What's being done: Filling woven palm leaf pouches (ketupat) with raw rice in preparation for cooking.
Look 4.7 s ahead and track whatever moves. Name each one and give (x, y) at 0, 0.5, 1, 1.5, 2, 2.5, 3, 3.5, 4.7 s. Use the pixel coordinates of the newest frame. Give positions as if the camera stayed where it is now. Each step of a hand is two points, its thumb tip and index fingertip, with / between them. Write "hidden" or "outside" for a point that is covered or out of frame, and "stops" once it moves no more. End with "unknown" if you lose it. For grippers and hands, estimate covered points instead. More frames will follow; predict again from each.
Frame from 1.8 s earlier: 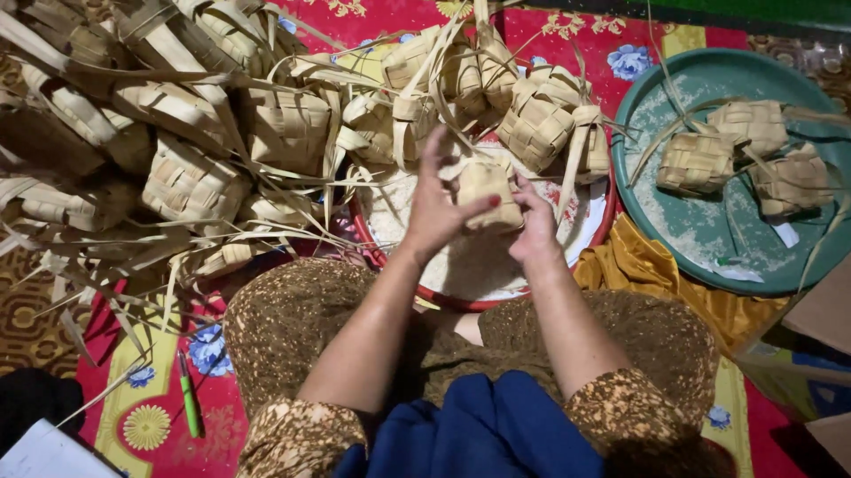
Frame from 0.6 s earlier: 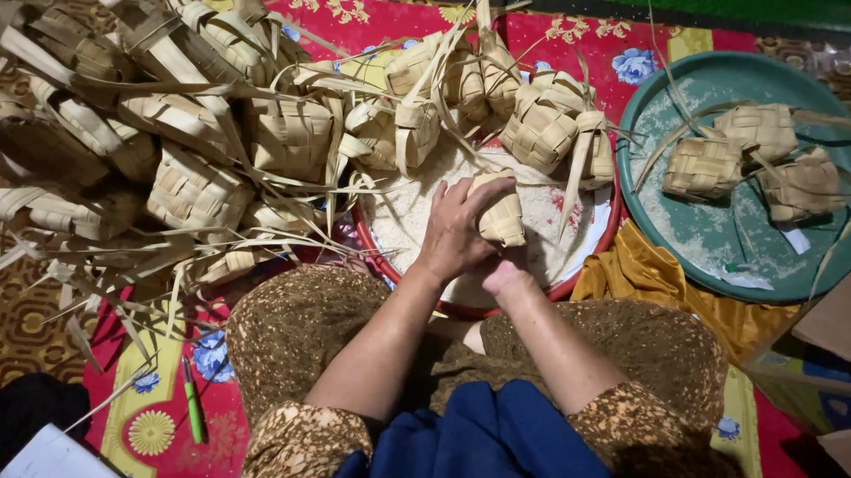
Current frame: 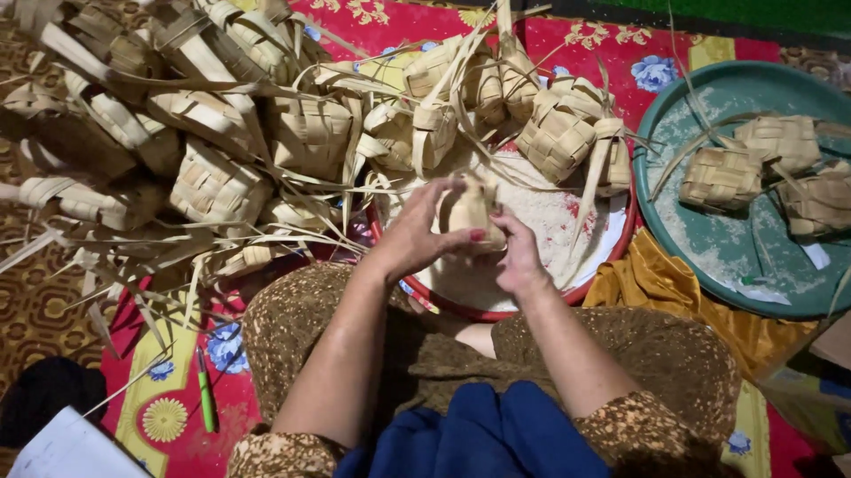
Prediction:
woven palm leaf pouch: (473, 215) (475, 184) (453, 152) (422, 140) (441, 133) (453, 144) (470, 171) (474, 215) (457, 218)
left hand: (486, 240)/(466, 188) (482, 246)/(449, 162) (487, 192)/(428, 121) (452, 174)/(391, 109) (475, 168)/(409, 101) (471, 197)/(425, 115) (482, 219)/(453, 138) (461, 257)/(465, 197) (473, 265)/(487, 215)
right hand: (489, 217)/(485, 204) (482, 198)/(515, 150) (523, 175)/(530, 143) (428, 260)/(430, 240) (439, 216)/(450, 213) (475, 226)/(485, 224) (499, 238)/(504, 231) (491, 232)/(495, 201) (517, 296)/(478, 253)

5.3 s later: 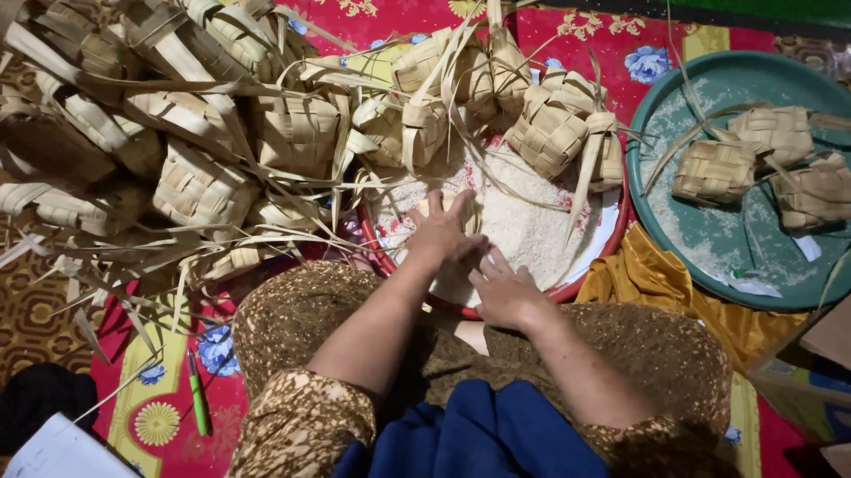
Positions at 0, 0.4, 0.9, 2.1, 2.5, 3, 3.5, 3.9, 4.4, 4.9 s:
woven palm leaf pouch: (449, 215) (450, 222) (463, 211) (459, 207) (459, 209) (452, 214) (460, 216) (468, 213) stops
left hand: (486, 239)/(470, 200) (467, 270)/(462, 206) (497, 231)/(492, 201) (467, 249)/(476, 191) (465, 249)/(473, 193) (465, 242)/(471, 196) (470, 246)/(479, 201) (490, 245)/(482, 183) (492, 249)/(486, 183) (488, 253)/(488, 188)
right hand: (478, 308)/(472, 277) (470, 315)/(457, 284) (517, 256)/(512, 220) (525, 237)/(541, 213) (515, 229)/(517, 213) (527, 210)/(520, 196) (515, 212)/(516, 200) (496, 220)/(492, 203) (488, 224)/(481, 208) (485, 231)/(478, 218)

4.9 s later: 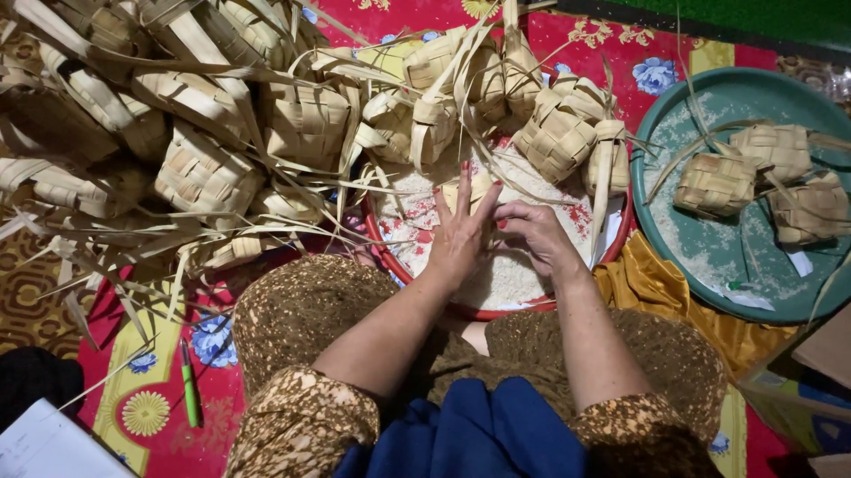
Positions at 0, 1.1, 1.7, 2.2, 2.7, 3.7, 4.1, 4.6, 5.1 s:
right hand: (492, 232)/(486, 219) (551, 181)/(545, 174) (519, 205)/(531, 191) (506, 236)/(507, 215) (561, 165)/(532, 156) (531, 190)/(525, 181) (538, 169)/(521, 151) (471, 293)/(485, 264) (536, 177)/(529, 167)

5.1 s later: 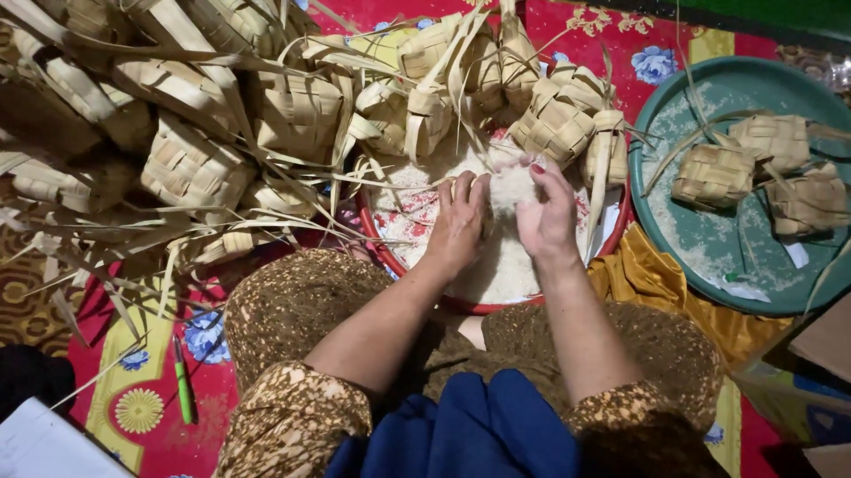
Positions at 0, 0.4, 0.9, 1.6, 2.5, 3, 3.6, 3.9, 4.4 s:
woven palm leaf pouch: (468, 203) (477, 203) (456, 188) (475, 208) (481, 218) stops
left hand: (474, 244)/(481, 185) (478, 241)/(477, 178) (471, 208)/(444, 144) (478, 246)/(482, 179) (486, 232)/(495, 188) (488, 258)/(483, 189) (506, 239)/(488, 194) (498, 249)/(496, 190) (497, 246)/(493, 197)
right hand: (533, 169)/(526, 158) (476, 200)/(476, 179) (425, 296)/(428, 306) (492, 245)/(492, 201) (547, 165)/(527, 166) (496, 245)/(502, 244) (489, 269)/(487, 266) (519, 254)/(547, 227) (519, 224)/(525, 207)

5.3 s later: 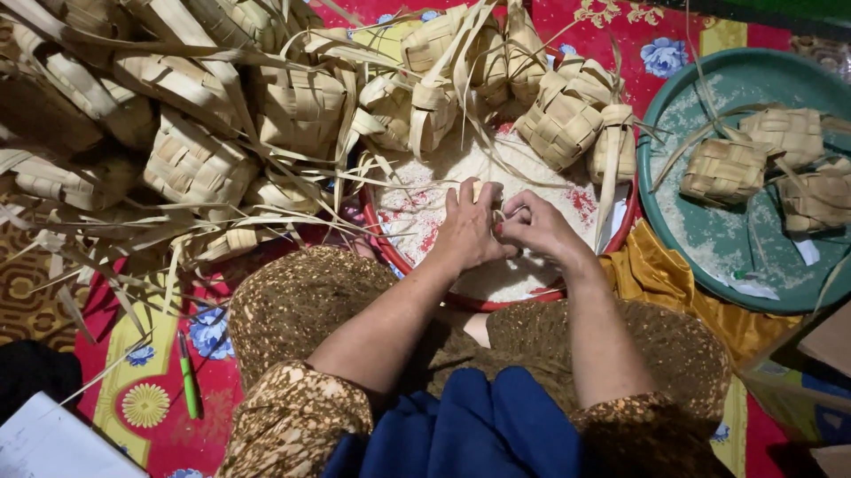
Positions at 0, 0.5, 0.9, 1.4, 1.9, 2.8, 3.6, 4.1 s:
left hand: (512, 253)/(496, 196) (504, 236)/(502, 196) (502, 232)/(501, 191) (503, 239)/(500, 193) (502, 238)/(495, 192) (495, 235)/(489, 191) (494, 233)/(488, 189) (491, 205)/(482, 164)
right hand: (495, 240)/(507, 217) (513, 224)/(500, 226) (517, 226)/(499, 222) (506, 235)/(533, 195) (541, 176)/(535, 173) (482, 258)/(503, 246) (497, 275)/(528, 218) (490, 259)/(501, 204)

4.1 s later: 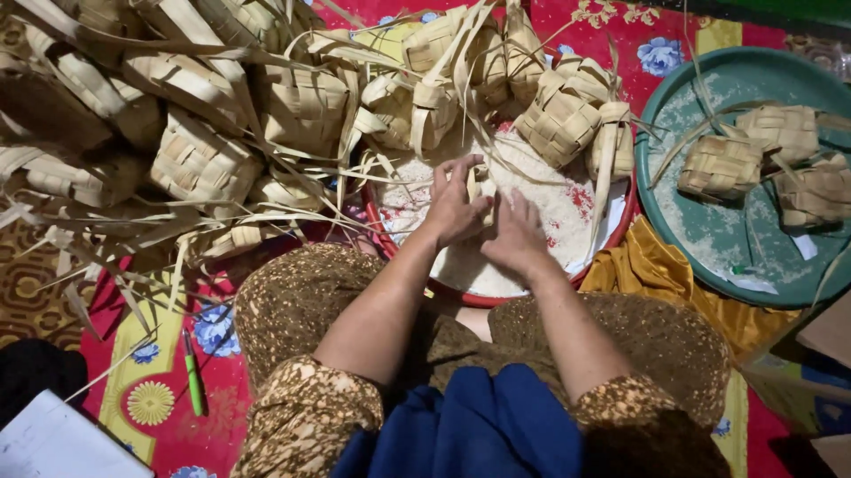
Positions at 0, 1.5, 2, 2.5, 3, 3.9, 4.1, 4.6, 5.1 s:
left hand: (489, 201)/(480, 161) (501, 224)/(494, 177) (496, 227)/(494, 177) (501, 226)/(494, 179) stops
right hand: (488, 254)/(499, 200) (498, 251)/(503, 228) (520, 208)/(508, 185) (480, 260)/(496, 210) (513, 225)/(493, 208) (512, 223)/(496, 217) (535, 206)/(510, 197) (485, 263)/(506, 234) (565, 152)/(546, 151)

